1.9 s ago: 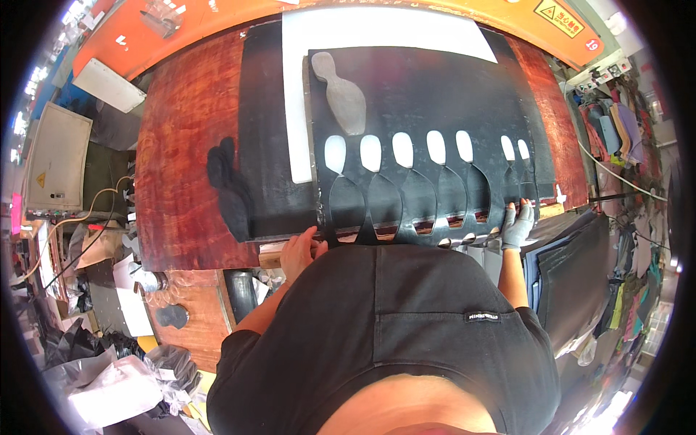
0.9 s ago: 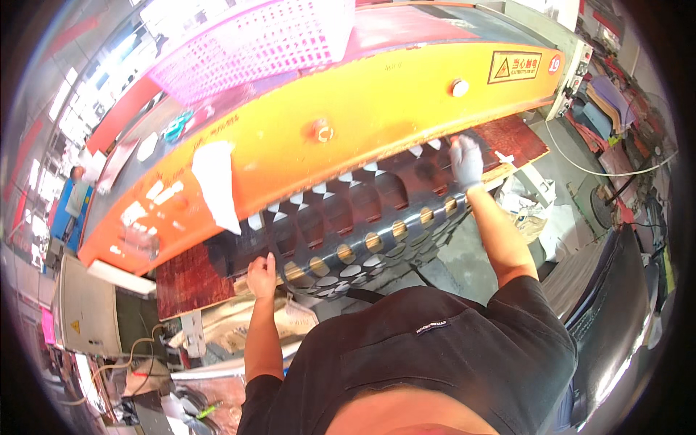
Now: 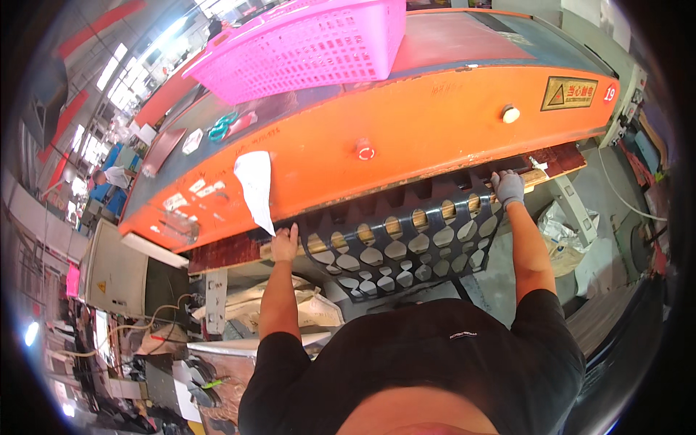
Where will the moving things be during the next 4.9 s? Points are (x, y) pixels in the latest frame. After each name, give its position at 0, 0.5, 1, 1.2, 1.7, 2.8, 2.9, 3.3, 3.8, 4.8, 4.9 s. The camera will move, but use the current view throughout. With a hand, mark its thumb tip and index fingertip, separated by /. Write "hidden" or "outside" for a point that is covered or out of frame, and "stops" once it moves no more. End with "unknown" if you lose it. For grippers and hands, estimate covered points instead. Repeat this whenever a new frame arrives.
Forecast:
insole-shaped metal cutting die: (366, 215) (366, 215) (366, 215) (366, 215) (331, 328) (360, 315) (360, 315) (363, 316) stops
black sheet with insole cutouts: (391, 201) (386, 220) (412, 314) (413, 340) (402, 371) stops
red-brown wooden sliding press table: (375, 207) (368, 227) (377, 304) (392, 295) (371, 346) stops
left hand: (296, 226)/(290, 237) (305, 277)/(300, 287) (325, 377)/(318, 384) (326, 380)/(319, 373) (342, 336)/(329, 317) (343, 334)/(334, 321) (343, 334)/(333, 321) (343, 333)/(333, 321) (343, 334)/(334, 322) (354, 299)/(354, 272) (354, 299)/(355, 272)
right hand: (494, 174)/(500, 179) (521, 213)/(525, 220) (554, 303)/(553, 308) (557, 318)/(561, 317) (345, 326)/(354, 294) (352, 305)/(359, 281) (357, 308)/(363, 284) (358, 305)/(368, 285) (385, 335)/(387, 297) (391, 340)/(388, 307) (391, 340)/(388, 307)

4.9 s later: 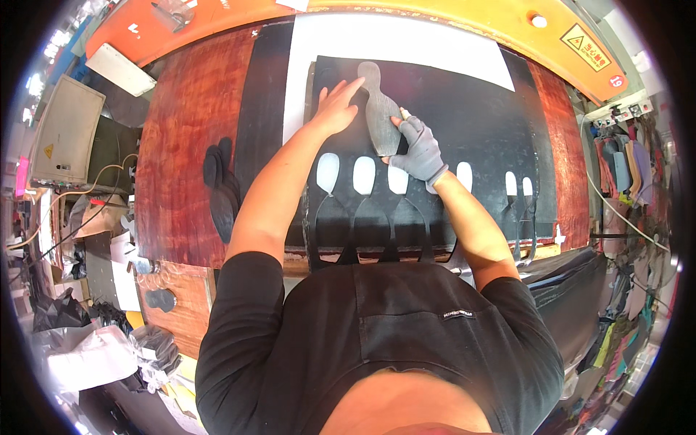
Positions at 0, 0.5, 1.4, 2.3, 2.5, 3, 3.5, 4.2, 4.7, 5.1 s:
black sheet with insole cutouts: (419, 169) (419, 169) (419, 169) (419, 169) (427, 174) (429, 180) (437, 180) (428, 171) (426, 167) (420, 163)
red-brown wooden sliding press table: (373, 147) (373, 147) (373, 147) (373, 147) (381, 151) (383, 147) (392, 133) (386, 138) (380, 137) (380, 137)
left hand: (352, 108)/(360, 80) (350, 107)/(358, 81) (353, 109)/(355, 81) (297, 244)/(287, 228) (301, 245)/(291, 233) (298, 225)/(290, 225) (294, 211)/(285, 218) (295, 228)/(287, 234) (303, 184)/(301, 177) (303, 140)/(305, 148)
right hand: (387, 160)/(394, 118) (403, 136)/(404, 108) (390, 158)/(392, 119) (495, 200)/(505, 185) (506, 233)/(518, 226) (501, 232)/(508, 229) (499, 234)/(510, 229) (500, 231)/(511, 224) (526, 198)/(532, 203) (526, 176)/(528, 180)

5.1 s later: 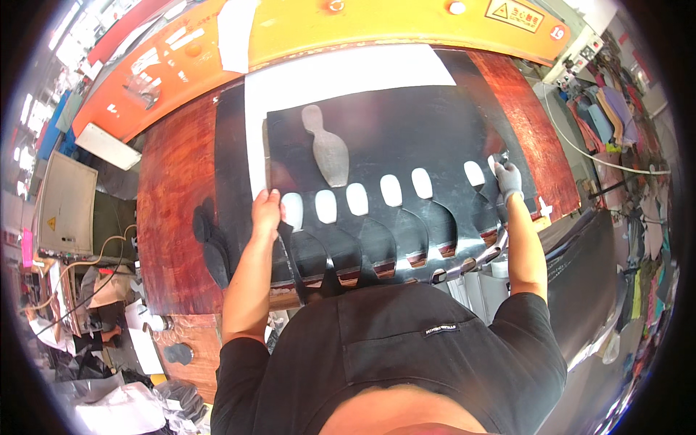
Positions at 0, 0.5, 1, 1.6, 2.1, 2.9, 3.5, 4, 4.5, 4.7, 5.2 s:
insole-shaped metal cutting die: (327, 149) (327, 149) (327, 149) (307, 134) (306, 129) (308, 121) (315, 111) stops
black sheet with insole cutouts: (383, 185) (371, 181) (373, 175) (372, 165) (372, 165) (372, 165) (368, 157) (366, 142) (384, 200) (399, 248) (390, 226)
red-brown wooden sliding press table: (353, 172) (353, 172) (353, 172) (353, 172) (353, 172) (353, 172) (344, 157) (340, 133) (350, 187) (358, 230) (351, 212)
left hand: (275, 190)/(278, 197) (266, 187)/(270, 196) (312, 195)/(308, 173) (319, 192)/(313, 173) (318, 189)/(313, 169) (313, 181)/(309, 163) (283, 253)/(270, 243) (270, 231)/(264, 233) (274, 231)/(267, 237) (287, 265)/(277, 268) (278, 251)/(272, 257)
right hand: (494, 165)/(497, 167) (491, 161)/(498, 162) (484, 150)/(498, 144) (329, 173)/(336, 130) (334, 166)/(338, 127) (345, 156)/(348, 126) (504, 207)/(514, 202) (497, 197)/(506, 190) (547, 153)/(545, 143) (521, 224)/(522, 223) (512, 223)/(512, 223)

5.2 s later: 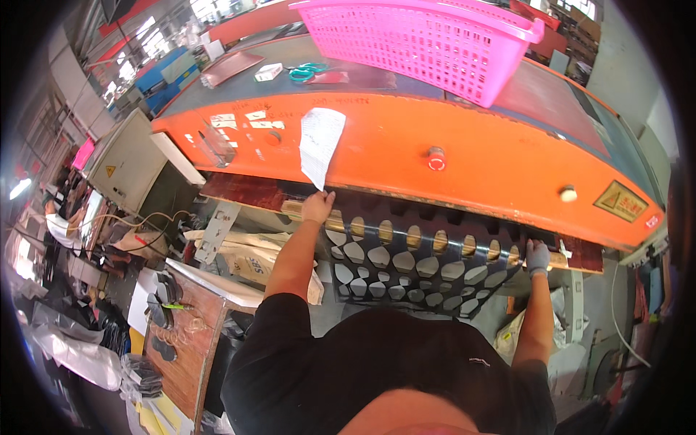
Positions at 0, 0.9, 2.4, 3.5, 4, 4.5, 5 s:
insole-shaped metal cutting die: (388, 108) (388, 108) (405, 260) (402, 264) (402, 261) (397, 254) (397, 254)
black sheet with insole cutouts: (422, 215) (404, 300) (401, 321) (401, 321) (401, 321) (401, 321) (401, 300)
red-brown wooden sliding press table: (397, 212) (387, 287) (389, 301) (389, 301) (389, 301) (389, 301) (394, 289)
left hand: (334, 194)/(326, 201) (288, 339)/(281, 345) (340, 312)/(341, 299) unknown
right hand: (529, 241)/(530, 246) (524, 366)/(521, 375) (379, 289)/(399, 264) (400, 318)/(407, 282) (395, 314)/(408, 280) (447, 326)/(468, 300) (514, 384)/(512, 387)

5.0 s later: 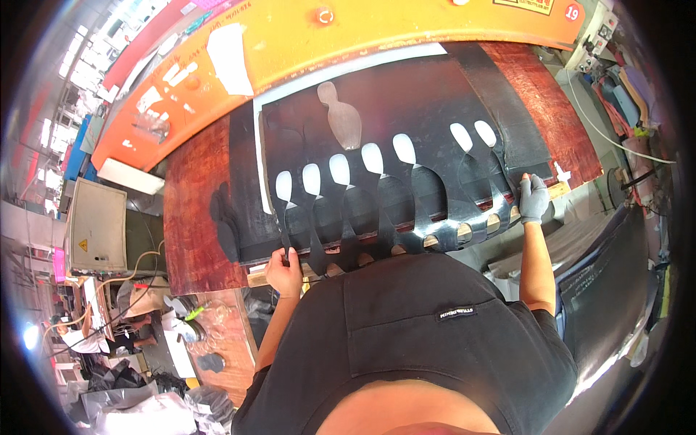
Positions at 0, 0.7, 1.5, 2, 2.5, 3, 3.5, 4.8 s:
insole-shaped metal cutting die: (343, 117) (343, 117) (343, 117) (343, 117) (343, 117) (343, 117) (343, 117) (382, 212)
black sheet with insole cutouts: (373, 157) (389, 173) (404, 163) (394, 202) (405, 276) (399, 280) (387, 262) (380, 278)
red-brown wooden sliding press table: (362, 152) (379, 171) (398, 154) (383, 192) (385, 262) stops
left hand: (292, 248)/(287, 252) (281, 219)/(272, 221) (264, 204)/(260, 216) (285, 281)/(280, 285) (305, 317)/(308, 318) (286, 294)/(292, 304) (308, 297)/(295, 285) (361, 292)/(351, 277)
right hand: (525, 175)/(526, 182) (554, 112)/(546, 115) (508, 165)/(508, 172) (543, 233)/(542, 240) (529, 252)/(526, 249) (511, 223)/(510, 227) (503, 231)/(508, 230) (367, 232)/(373, 206)

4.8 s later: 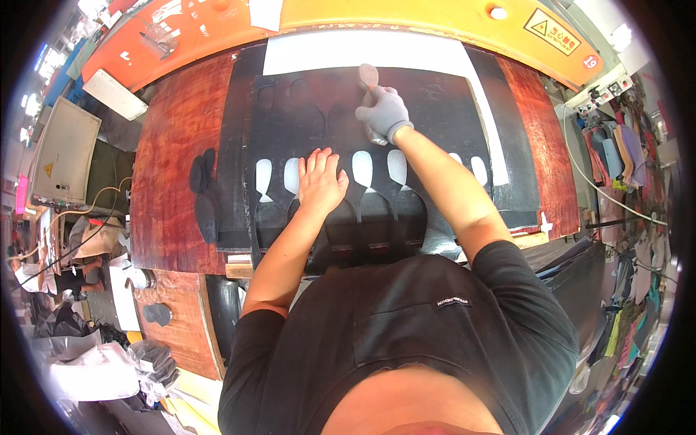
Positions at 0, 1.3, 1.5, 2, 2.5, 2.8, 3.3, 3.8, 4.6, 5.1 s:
insole-shaped metal cutting die: (373, 107) (383, 425) stops
black sheet with insole cutouts: (364, 162) (366, 151) (374, 138) (365, 160) (382, 255) (369, 277) (363, 282) (373, 365) (372, 383) (372, 383)
red-brown wooden sliding press table: (364, 150) (367, 146) (375, 133) (370, 155) (379, 241) (367, 260) (363, 264) (375, 348) (376, 366) (376, 366)
left hand: (342, 174)/(334, 157) (335, 247)/(336, 241) (346, 226)/(343, 216) (344, 231)/(329, 220) (364, 265)/(348, 253) (366, 290)/(347, 279) (366, 334)/(351, 328) (369, 404)/(358, 402) (357, 377)/(354, 367) (358, 378)/(361, 366)
right hand: (361, 112)/(370, 93) (502, 212)/(503, 214) (504, 198)/(504, 202) (514, 189)/(511, 184) (507, 236)/(509, 234) (503, 258)/(503, 258) (500, 293)/(500, 290) (489, 361)/(489, 359) (480, 384)/(480, 388) (398, 380)/(417, 356)

